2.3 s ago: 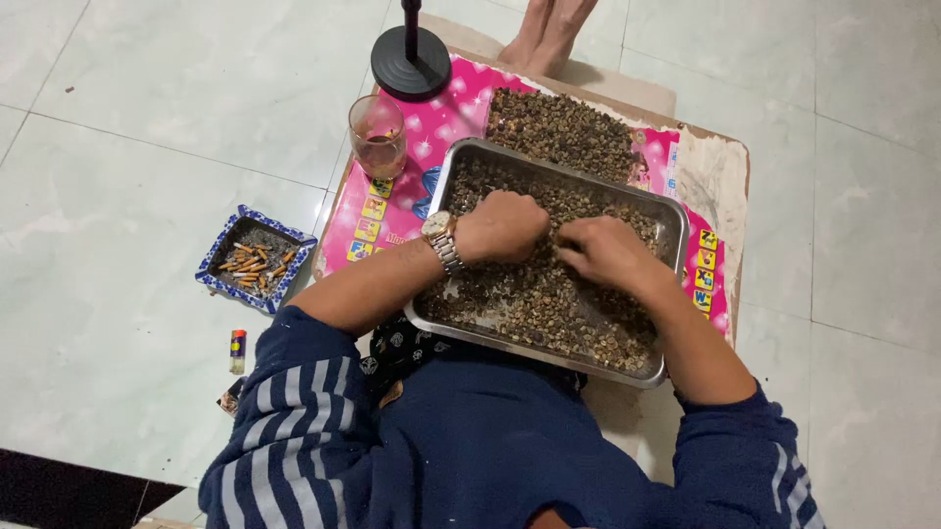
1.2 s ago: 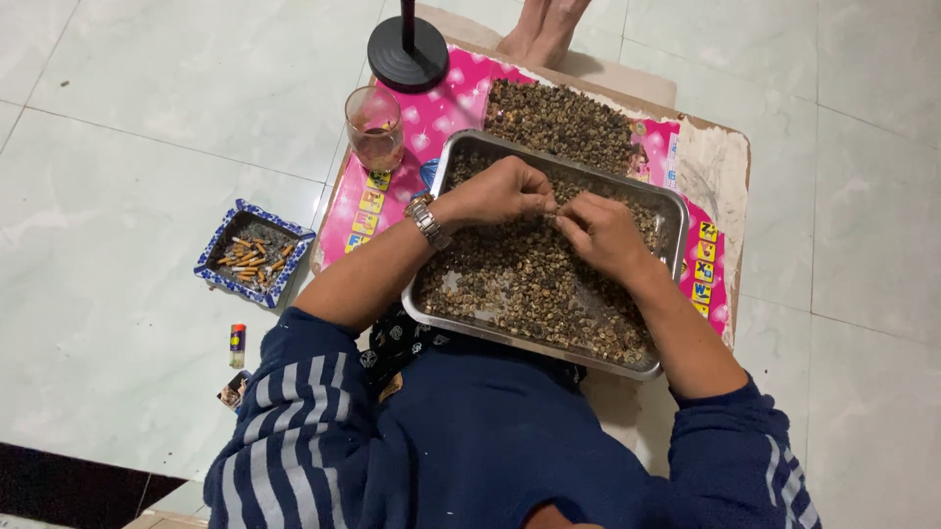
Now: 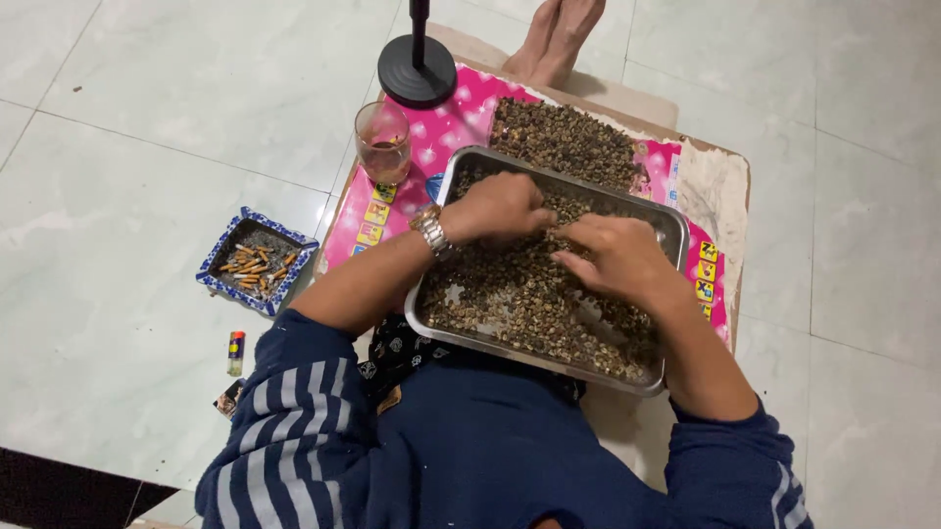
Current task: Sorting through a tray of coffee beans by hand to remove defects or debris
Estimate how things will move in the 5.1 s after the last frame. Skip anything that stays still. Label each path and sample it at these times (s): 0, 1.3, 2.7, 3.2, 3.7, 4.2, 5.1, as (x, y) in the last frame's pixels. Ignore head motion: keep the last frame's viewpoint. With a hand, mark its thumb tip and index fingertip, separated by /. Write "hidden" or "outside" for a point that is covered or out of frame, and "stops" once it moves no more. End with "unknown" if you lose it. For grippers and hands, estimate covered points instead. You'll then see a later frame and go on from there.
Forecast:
left hand: (549, 219)/(521, 229) (539, 231)/(550, 228) (528, 270)/(526, 252) (554, 206)/(548, 220) (536, 248)/(540, 240) (545, 229)/(541, 230) (543, 239)/(535, 235)
right hand: (560, 253)/(560, 234) (554, 240)/(555, 234) (583, 208)/(575, 221) (562, 240)/(561, 226) (588, 224)/(580, 229) (554, 250)/(555, 229) (564, 230)/(573, 239)

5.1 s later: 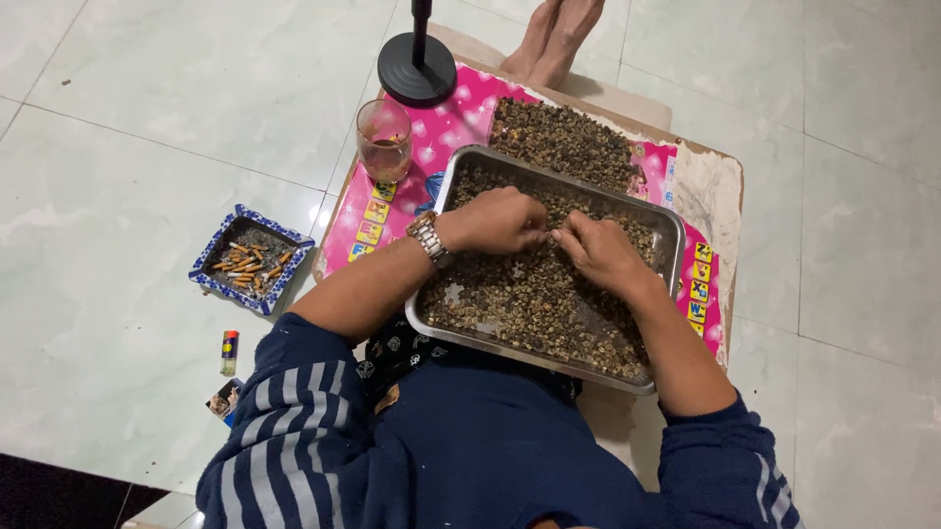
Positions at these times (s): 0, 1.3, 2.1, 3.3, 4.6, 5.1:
left hand: (542, 239)/(533, 236) (518, 256)/(519, 253) (528, 226)/(515, 228) (523, 258)/(532, 245) (529, 241)/(529, 240) (513, 267)/(510, 262)
right hand: (562, 231)/(571, 239) (549, 243)/(570, 253) (550, 252)/(556, 249) (556, 246)/(554, 255) (586, 232)/(580, 232) (546, 263)/(544, 247)

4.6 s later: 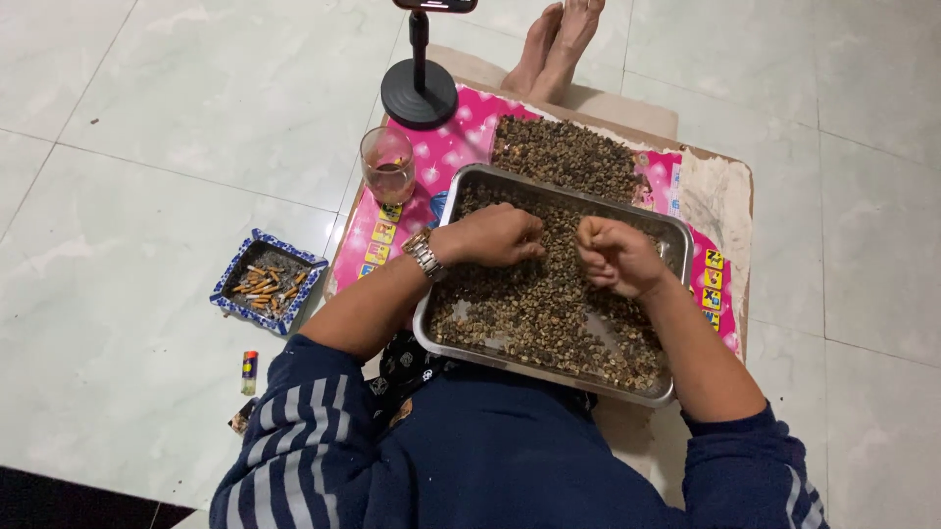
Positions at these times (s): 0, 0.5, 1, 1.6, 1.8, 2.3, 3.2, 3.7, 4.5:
left hand: (535, 250)/(536, 249) (522, 276)/(519, 270) (531, 261)/(529, 257) (529, 261)/(530, 257) (533, 256)/(531, 251) (532, 246)/(528, 243) (529, 243)/(527, 243) (532, 242)/(531, 237) (534, 241)/(532, 234)
right hand: (594, 238)/(587, 238) (554, 270)/(552, 255) (558, 255)/(559, 251) (557, 256)/(559, 252) (556, 253)/(559, 249) (557, 254)/(560, 251) (557, 252)/(561, 248) (557, 249)/(565, 247) (557, 246)/(569, 249)

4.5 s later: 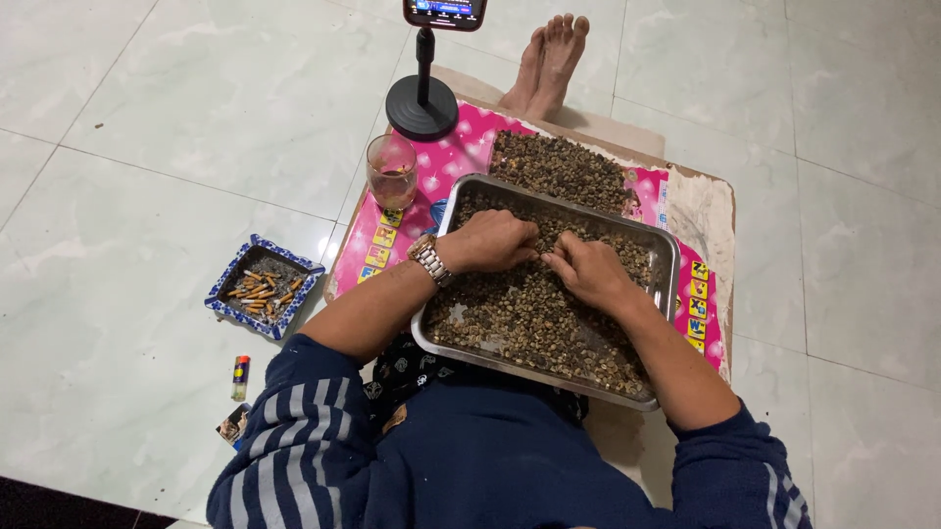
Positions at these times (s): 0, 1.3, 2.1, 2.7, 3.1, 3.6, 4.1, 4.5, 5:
small handful of dark coffee beans: hidden hidden hidden (580, 257) (586, 259) (582, 255) (578, 252) (583, 248) (585, 217)
pinch of coffee beans: hidden hidden hidden hidden hidden hidden hidden (538, 240) (546, 212)
left hand: (528, 251)/(527, 244) (525, 252)/(525, 251) (524, 264)/(520, 263) (526, 284)/(513, 267) (526, 284)/(514, 269) (518, 255)/(513, 249) (537, 240)/(528, 246) (532, 237)/(528, 249) (542, 218)/(530, 226)
right hand: (551, 257)/(563, 259) (547, 264)/(558, 261) (544, 276)/(550, 270) (580, 240)/(583, 246) (586, 244)/(576, 243) (545, 272)/(545, 263) (574, 230)/(578, 241) (577, 225)/(578, 247) (576, 214)/(582, 239)

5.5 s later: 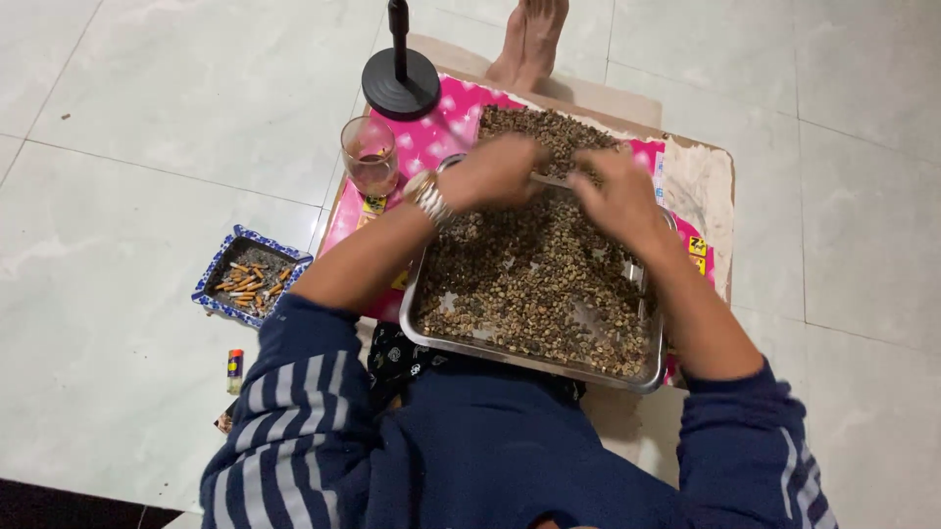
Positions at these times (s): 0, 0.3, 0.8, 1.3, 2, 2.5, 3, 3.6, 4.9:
left hand: (535, 185)/(533, 176) (495, 290)/(489, 258) (517, 234)/(522, 236) (522, 222)/(525, 224) (511, 257)/(513, 237) (521, 223)/(526, 224) (528, 213)/(533, 212) (507, 254)/(504, 249) (531, 218)/(527, 216)
right hand: (572, 177)/(574, 159) (548, 279)/(560, 246) (543, 249)/(541, 244) (556, 237)/(550, 229) (549, 246)/(550, 230) (537, 255)/(543, 234) (543, 242)/(543, 238) (549, 245)/(544, 237) (564, 228)/(554, 217)

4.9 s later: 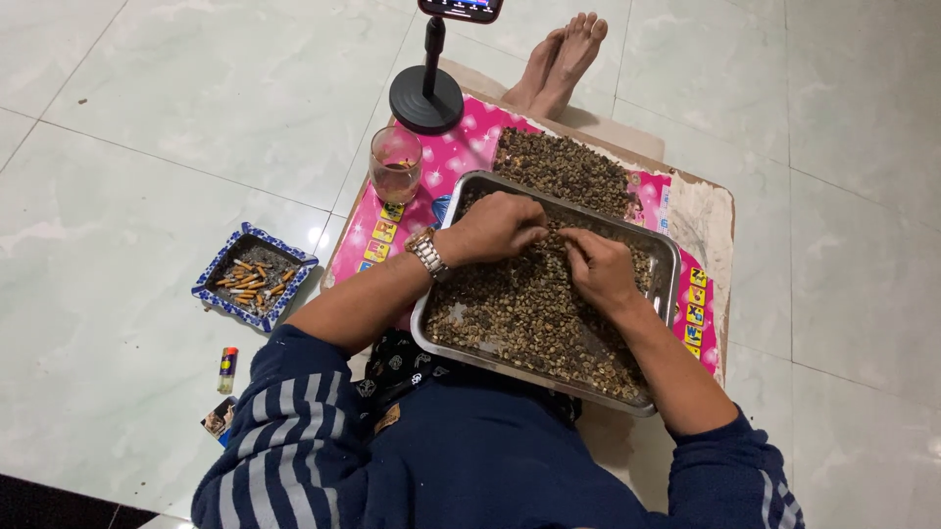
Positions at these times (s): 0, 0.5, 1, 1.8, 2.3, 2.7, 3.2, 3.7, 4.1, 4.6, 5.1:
pinch of coffee beans: (548, 231) hidden hidden hidden hidden (532, 233) hidden hidden hidden (533, 229) (530, 225)
left hand: (542, 232)/(538, 229) (525, 224)/(530, 229) (521, 212)/(518, 207) (528, 259)/(529, 261) (522, 244)/(532, 246) (522, 227)/(536, 227) (516, 268)/(528, 260) (518, 286)/(518, 276) (530, 268)/(528, 273) (526, 233)/(522, 240) (520, 231)/(519, 236)
right hand: (572, 244)/(563, 232) (570, 247)/(557, 235) (584, 230)/(570, 212) (557, 278)/(560, 266) (559, 255)/(559, 252) (568, 251)/(562, 246) (578, 248)/(557, 243) (549, 273)/(549, 256) (549, 271)/(552, 261) stops

